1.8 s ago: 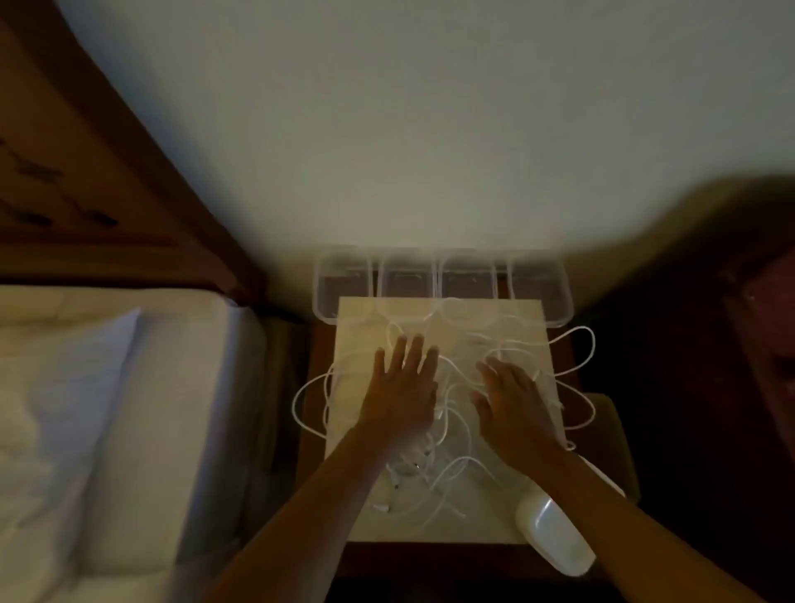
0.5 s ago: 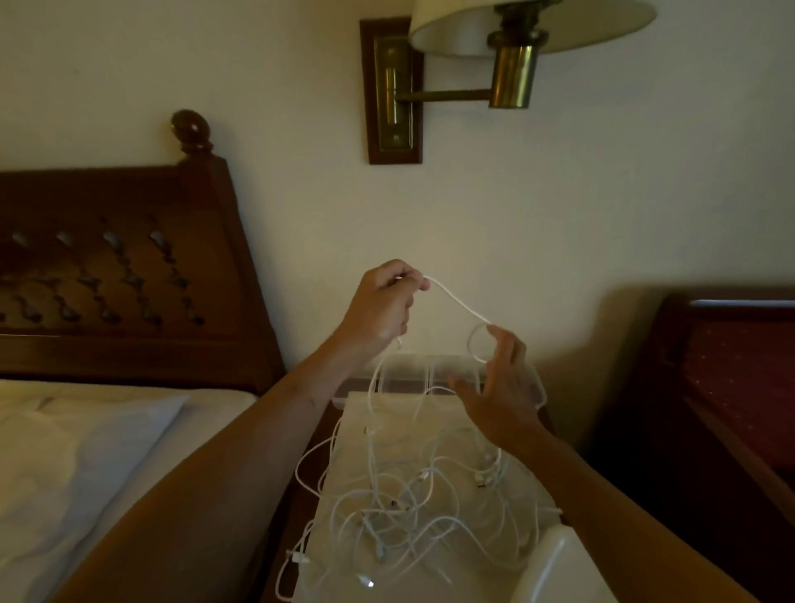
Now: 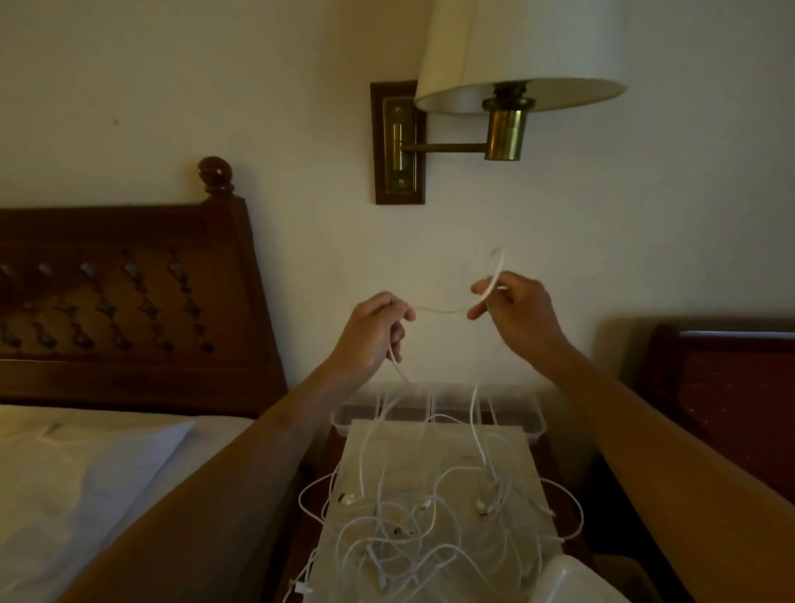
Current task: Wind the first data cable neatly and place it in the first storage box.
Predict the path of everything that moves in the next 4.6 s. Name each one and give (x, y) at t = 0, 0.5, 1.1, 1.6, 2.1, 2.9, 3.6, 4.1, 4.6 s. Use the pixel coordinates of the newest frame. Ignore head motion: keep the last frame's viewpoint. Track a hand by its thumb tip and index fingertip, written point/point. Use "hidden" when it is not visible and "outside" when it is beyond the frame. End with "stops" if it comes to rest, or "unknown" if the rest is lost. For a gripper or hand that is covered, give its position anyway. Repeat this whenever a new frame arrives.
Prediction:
white USB data cable: (453, 311) (457, 323) (419, 319) (410, 341) (398, 387) (406, 329) (391, 330) (454, 449) (456, 452)
left hand: (395, 306)/(408, 318) (476, 347)/(480, 358) (396, 276)/(408, 293) (353, 342)/(364, 347) (421, 414)/(414, 435) (408, 337)/(413, 363) (390, 341)/(403, 361) (407, 435)/(388, 458) (438, 441)/(452, 458)
right hand: (488, 286)/(475, 292) (464, 259)/(447, 262) (467, 403)/(460, 417) (481, 387)/(478, 393) (460, 319)/(451, 314) (464, 417)/(467, 391) (478, 378)/(469, 385) (514, 425)/(494, 420) (466, 452)/(454, 439)

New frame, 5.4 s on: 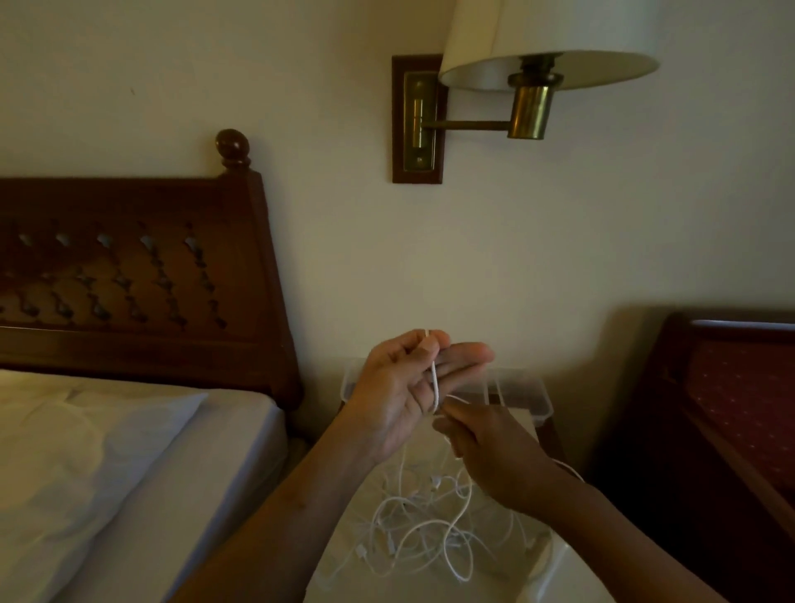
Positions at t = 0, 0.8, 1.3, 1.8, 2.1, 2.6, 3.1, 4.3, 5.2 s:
white USB data cable: (437, 395) (451, 358) (446, 343) (446, 337) (454, 346) (447, 323) (457, 360) (459, 335) (451, 348)
left hand: (440, 344)/(463, 349) (447, 331)/(475, 361) (453, 308)/(469, 307) (439, 315)/(453, 335) (457, 326)/(481, 344) (449, 315)/(462, 322) (456, 342)/(484, 373) (455, 323)/(484, 351) (457, 318)/(475, 356)
right hand: (440, 420)/(430, 435) (472, 323)/(460, 325) (450, 363)/(437, 383) (471, 330)/(465, 340) (488, 316)/(467, 324) (436, 391)/(423, 408) (476, 331)/(465, 333) (487, 308)/(469, 315) (474, 329)/(465, 335)

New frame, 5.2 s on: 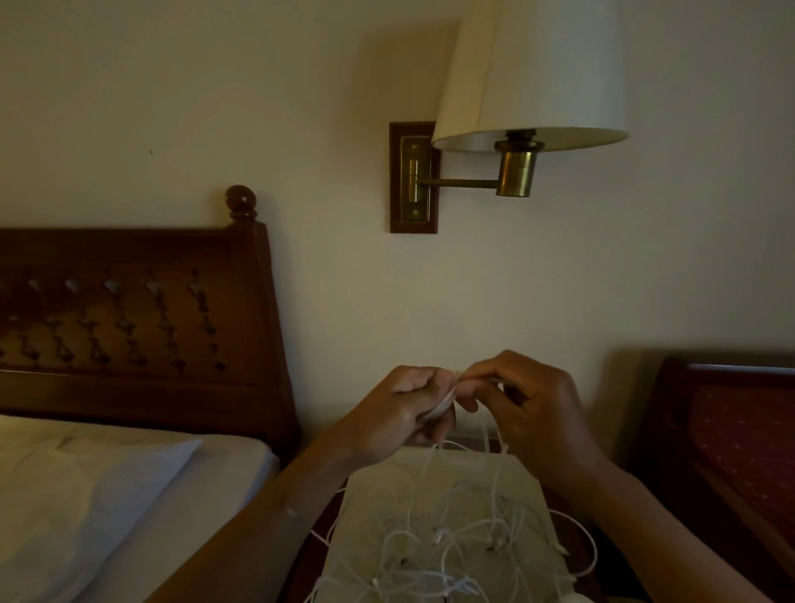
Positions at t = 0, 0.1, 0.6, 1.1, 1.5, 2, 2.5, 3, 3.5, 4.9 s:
white USB data cable: (445, 400) (443, 404) (428, 362) (435, 411) (438, 394) (435, 392) (454, 422) (458, 423) (477, 412) (459, 409)
left hand: (450, 369)/(468, 408) (449, 376)/(472, 411) (429, 325)/(451, 337) (439, 381)/(435, 416) (425, 377)/(432, 402) (447, 369)/(454, 387) (470, 392)/(484, 436) (463, 390)/(488, 435) (478, 408)/(491, 430) (448, 373)/(456, 405)
right hand: (466, 381)/(458, 387) (470, 378)/(457, 375) (434, 412)/(412, 418) (457, 405)/(450, 421) (465, 405)/(451, 416) (440, 455)/(424, 454) (480, 398)/(474, 401) (502, 385)/(495, 387) (486, 365)/(482, 379) (492, 387)/(461, 376)

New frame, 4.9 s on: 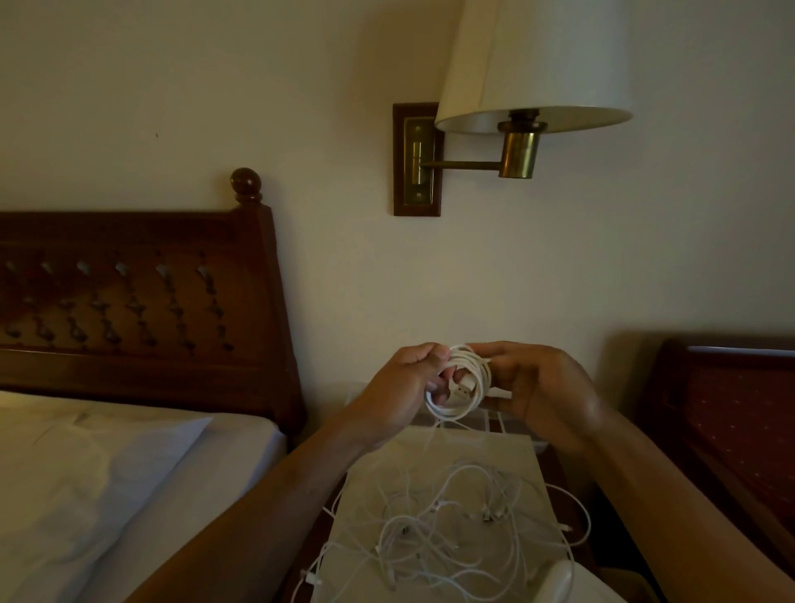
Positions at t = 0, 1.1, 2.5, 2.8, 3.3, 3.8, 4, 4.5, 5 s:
left hand: (448, 348)/(456, 378) (468, 352)/(468, 392) (450, 350)/(460, 356) (452, 350)/(459, 368) (454, 366)/(459, 389) (455, 359)/(455, 384) (460, 360)/(459, 384) (470, 384)/(469, 384) (461, 390)/(459, 395)
right hand: (491, 362)/(461, 351) (487, 376)/(482, 368) (483, 338)/(485, 336) (475, 382)/(467, 376) (483, 349)/(485, 336) (451, 406)/(447, 392) (468, 408)/(456, 392) (471, 391)/(457, 352) (468, 403)/(470, 378)

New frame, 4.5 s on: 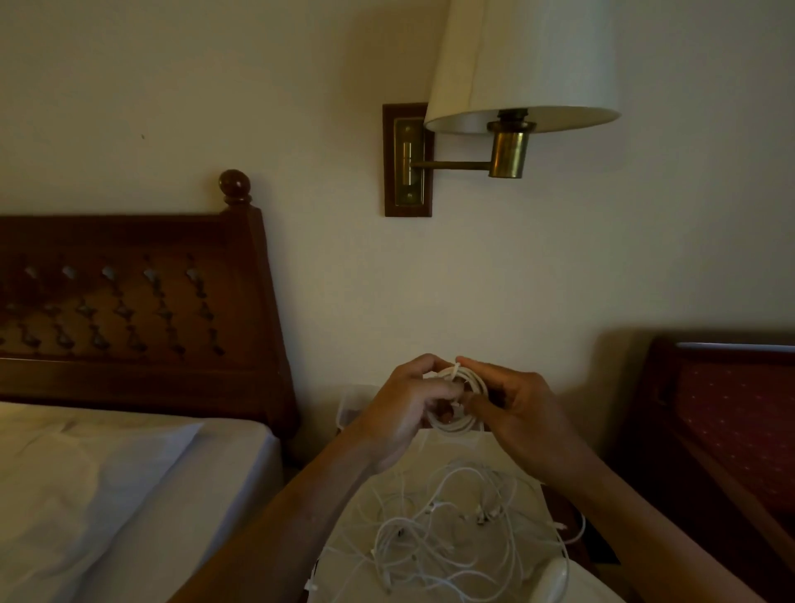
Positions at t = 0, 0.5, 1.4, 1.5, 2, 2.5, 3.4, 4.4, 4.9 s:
white USB data cable: (455, 397) (449, 397) (453, 404) (454, 407) (450, 401) (456, 402) (458, 405) (467, 424) (459, 412)
left hand: (463, 386)/(462, 386) (454, 391)/(452, 396) (457, 368)/(451, 403) (453, 365)/(450, 401) (466, 373)/(460, 401) (465, 371)/(464, 402) (447, 367)/(455, 395) (462, 399)/(457, 417) (442, 392)/(451, 408)
right hand: (463, 392)/(449, 354) (461, 404)/(462, 380) (464, 398)/(477, 425) (470, 398)/(484, 433) (459, 406)/(473, 429) (466, 400)/(476, 419) (470, 386)/(482, 378) (470, 394)/(461, 382) (471, 414)/(461, 404)

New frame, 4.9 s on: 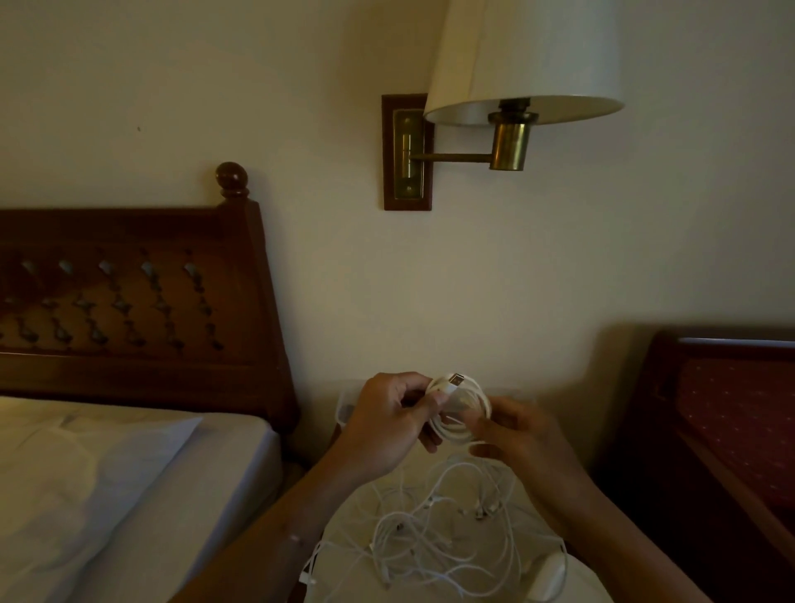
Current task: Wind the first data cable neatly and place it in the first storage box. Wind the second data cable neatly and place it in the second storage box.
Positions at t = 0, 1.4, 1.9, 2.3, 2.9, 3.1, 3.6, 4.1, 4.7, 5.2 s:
white USB data cable: (457, 407) (466, 411) (466, 409) (470, 413) (464, 413) (466, 416) (442, 445) (389, 395) (358, 401) (359, 410)
left hand: (441, 387)/(449, 403) (448, 391)/(460, 402) (449, 387)/(455, 402) (452, 395)/(463, 415) (447, 396)/(450, 415) (449, 399)/(454, 416) (432, 425)/(435, 444) (331, 390)/(339, 407) (344, 456)/(334, 441) (344, 460)/(334, 440)
right hand: (469, 409)/(459, 399) (473, 398)/(469, 412) (473, 396)/(467, 408) (474, 403)/(467, 423) (468, 395)/(480, 371) (468, 405)/(475, 378) (436, 437)/(440, 423) (392, 389)/(397, 386) (358, 394)/(365, 388) (364, 399)/(371, 402)

